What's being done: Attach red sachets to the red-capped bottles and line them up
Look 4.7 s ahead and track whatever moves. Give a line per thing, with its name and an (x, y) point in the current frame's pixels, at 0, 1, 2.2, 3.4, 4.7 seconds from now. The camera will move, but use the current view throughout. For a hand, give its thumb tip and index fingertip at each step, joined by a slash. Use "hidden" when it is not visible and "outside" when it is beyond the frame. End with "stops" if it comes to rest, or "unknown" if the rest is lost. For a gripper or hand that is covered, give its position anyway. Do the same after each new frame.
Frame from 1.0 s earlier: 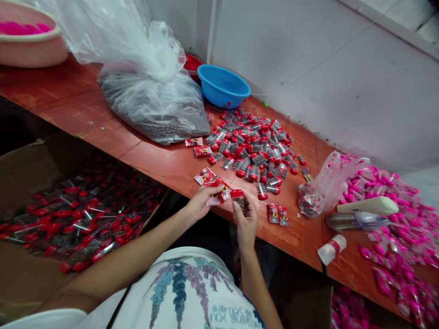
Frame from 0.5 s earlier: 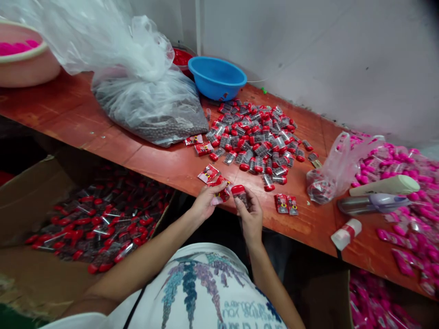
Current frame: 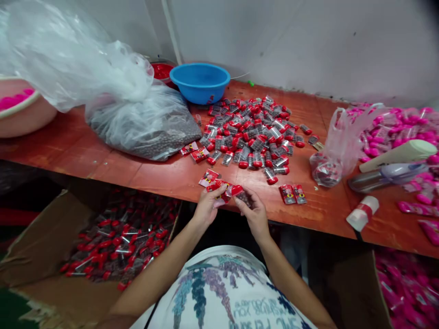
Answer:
stack of red sachets: (216, 187) (220, 185) (225, 189) (227, 191) (217, 192)
red-capped bottle: (242, 196) (245, 197) (241, 201) hidden (276, 200)
red-capped bottle: (270, 175) (270, 175) (270, 175) (270, 175) (233, 204)
single red sachet: (227, 192) (231, 191) (231, 201) hidden (276, 199)
left hand: (227, 186)/(224, 184) (232, 186)/(226, 179) (239, 196)/(231, 183) (236, 189)/(229, 187) (215, 183)/(213, 184)
right hand: (237, 201)/(241, 187) (241, 200)/(240, 191) (239, 208)/(242, 188) (262, 183)/(254, 176) (229, 201)/(229, 197)

